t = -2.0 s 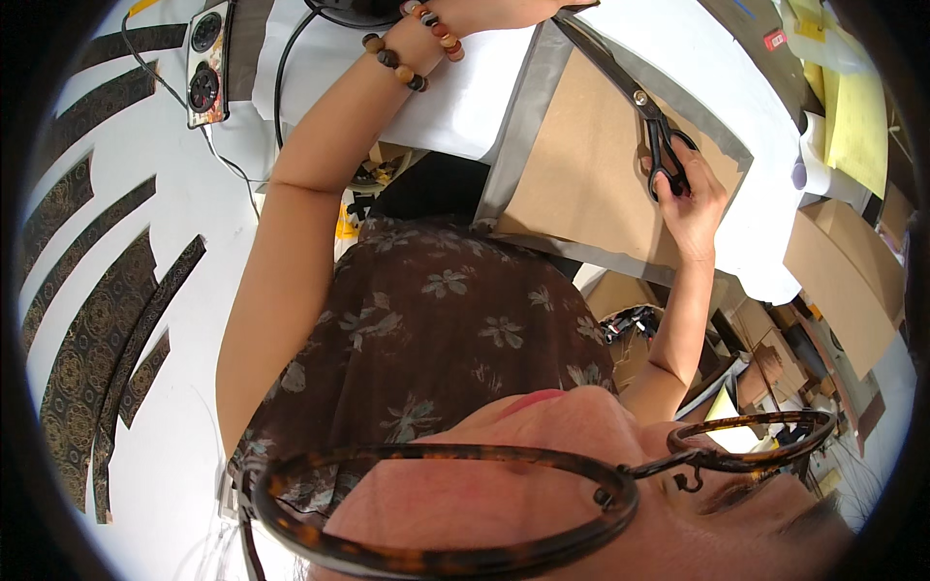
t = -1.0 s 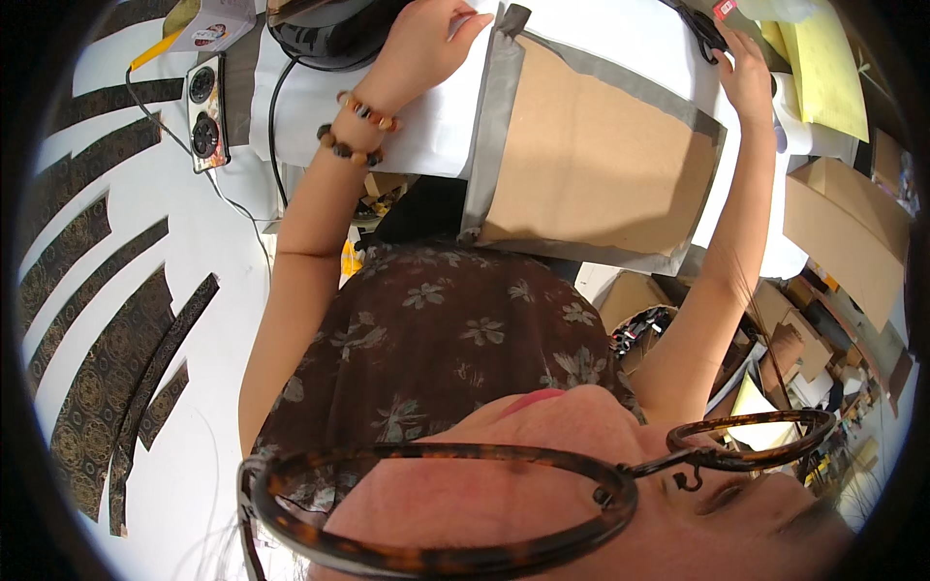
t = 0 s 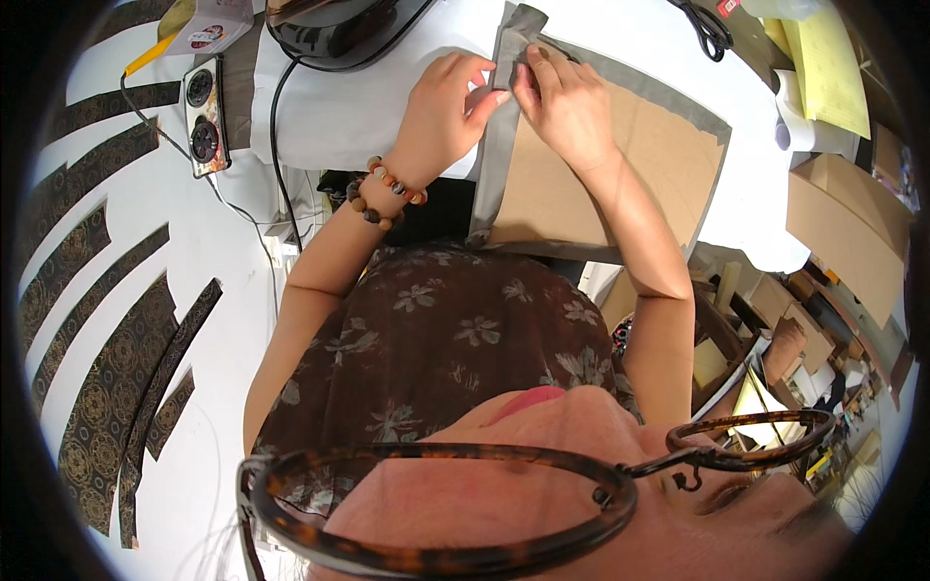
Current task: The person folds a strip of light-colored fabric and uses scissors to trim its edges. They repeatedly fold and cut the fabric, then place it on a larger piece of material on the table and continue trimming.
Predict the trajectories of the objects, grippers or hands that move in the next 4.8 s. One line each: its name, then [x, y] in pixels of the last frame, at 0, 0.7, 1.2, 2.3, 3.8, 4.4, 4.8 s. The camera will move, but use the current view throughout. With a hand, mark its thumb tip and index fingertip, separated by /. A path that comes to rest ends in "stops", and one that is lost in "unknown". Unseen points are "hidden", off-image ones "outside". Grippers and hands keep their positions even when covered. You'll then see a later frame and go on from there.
brown board covered in gray fabric: [600, 157] [595, 147] [595, 147] [609, 165] [598, 201] [596, 206] [598, 215]
left hand: [503, 96]/[491, 73] [511, 78]/[492, 54] [520, 62]/[497, 21] [588, 193]/[601, 144] [602, 287]/[648, 278] [601, 282]/[652, 272] [616, 286]/[658, 280]
right hand: [520, 73]/[532, 56] [529, 23]/[539, 33] [552, 34]/[560, 43] [599, 248]/[612, 225] [655, 317]/[645, 315] [646, 302]/[649, 298] [632, 300]/[633, 299]

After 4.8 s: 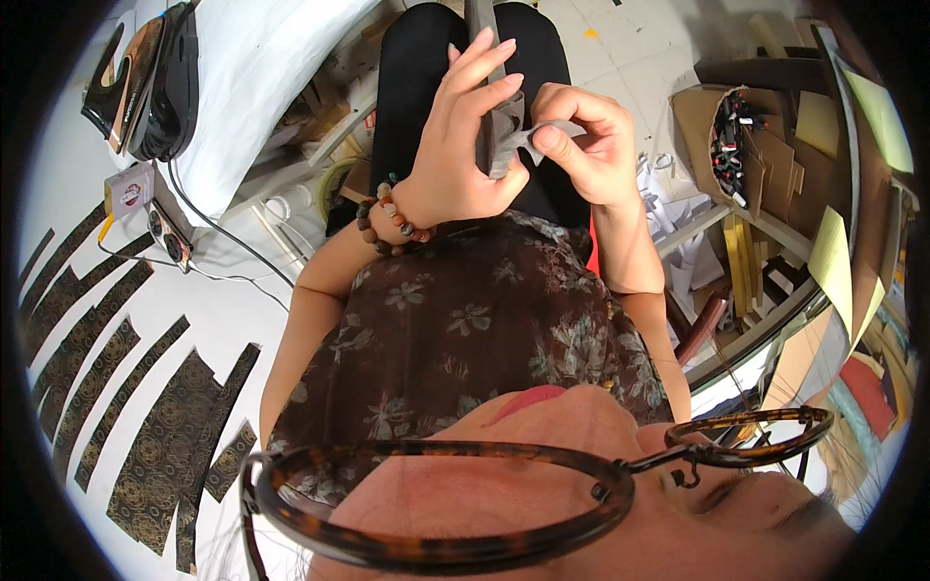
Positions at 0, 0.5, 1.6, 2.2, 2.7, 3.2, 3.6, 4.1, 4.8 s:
black tailor scissors: hidden hidden hidden hidden hidden hidden outside [599, 126] [557, 126]
brown board covered in gray fabric: [494, 90] [500, 118] [508, 128] [508, 110] [479, 83] [467, 82] [413, 157] [397, 97] [412, 97]
left hand: [515, 145]/[525, 84] [505, 151]/[519, 90] [518, 173]/[493, 66] [515, 184]/[548, 174] [504, 194]/[531, 187] [515, 192]/[524, 188] [413, 166]/[344, 155] [443, 142]/[432, 121] [430, 125]/[452, 125]
right hand: [521, 143]/[537, 141] [519, 132]/[533, 148] [524, 134]/[506, 151] [548, 102]/[588, 149] unknown

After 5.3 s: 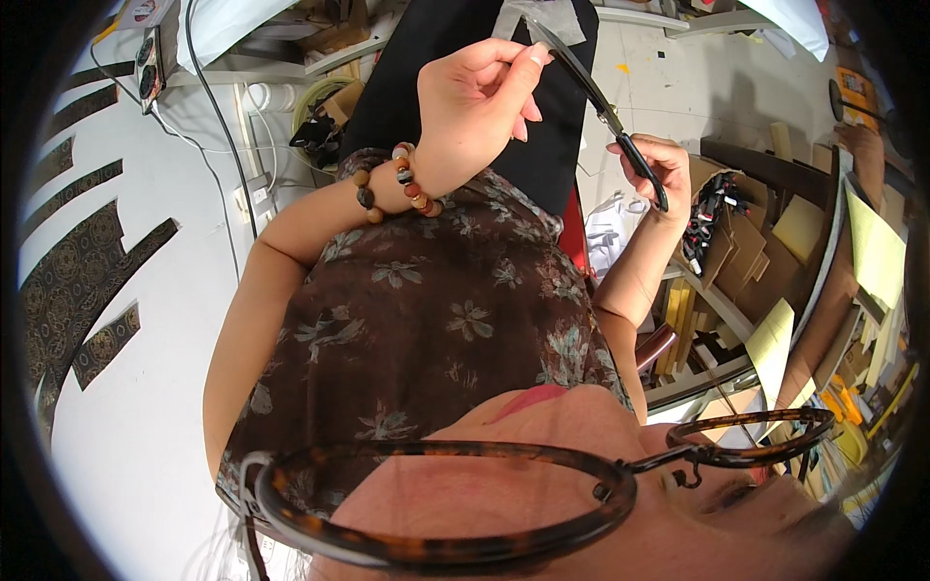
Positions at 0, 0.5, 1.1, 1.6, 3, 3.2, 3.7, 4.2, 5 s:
black tailor scissors: [610, 119] [609, 119] [711, 41] outside hidden hidden hidden hidden hidden
brown board covered in gray fabric: [520, 22] [519, 20] [507, 42] [507, 42] [565, 22] [562, 16] [562, 13] [568, 19] [555, 27]
small gray fabric scrap: hidden [546, 48] [408, 68] hidden hidden hidden hidden hidden hidden
left hand: [544, 57]/[546, 72] [545, 58]/[548, 70] [414, 82]/[408, 92] [332, 131]/[326, 134] [551, 77]/outside [537, 76]/outside [537, 76]/outside [550, 80]/outside [537, 83]/outside
right hand: [634, 194]/[614, 146] [631, 192]/[613, 149] [686, 101]/[681, 72] outside [597, 43]/[595, 73] [568, 38]/[575, 68] [557, 39]/[561, 66] [589, 50]/[588, 69] [555, 60]/[560, 80]

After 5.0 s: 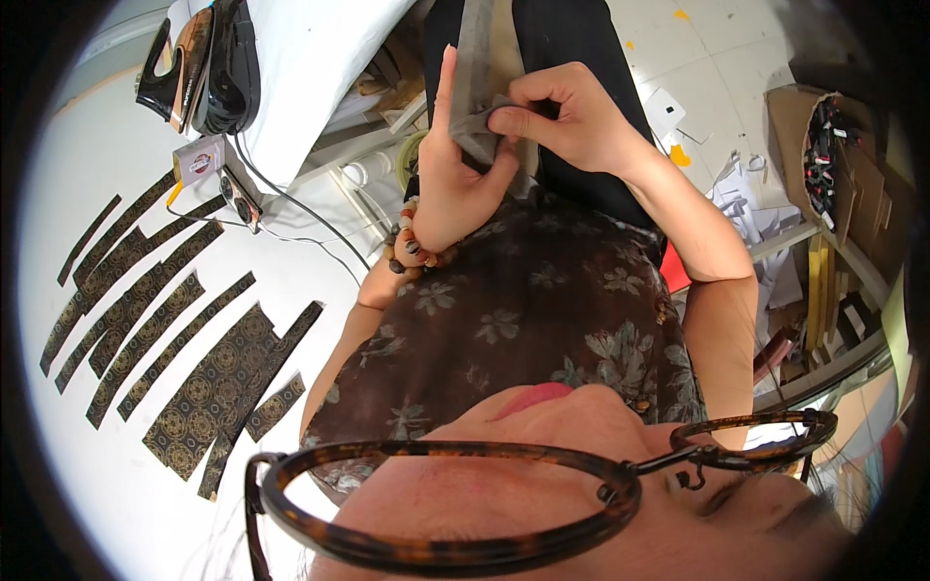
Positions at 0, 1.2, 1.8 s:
left hand: [502, 142]/[452, 51] [481, 124]/[431, 45] [465, 122]/[428, 54]
right hand: [487, 128]/[518, 130] [471, 114]/[509, 105] [480, 117]/[499, 113]

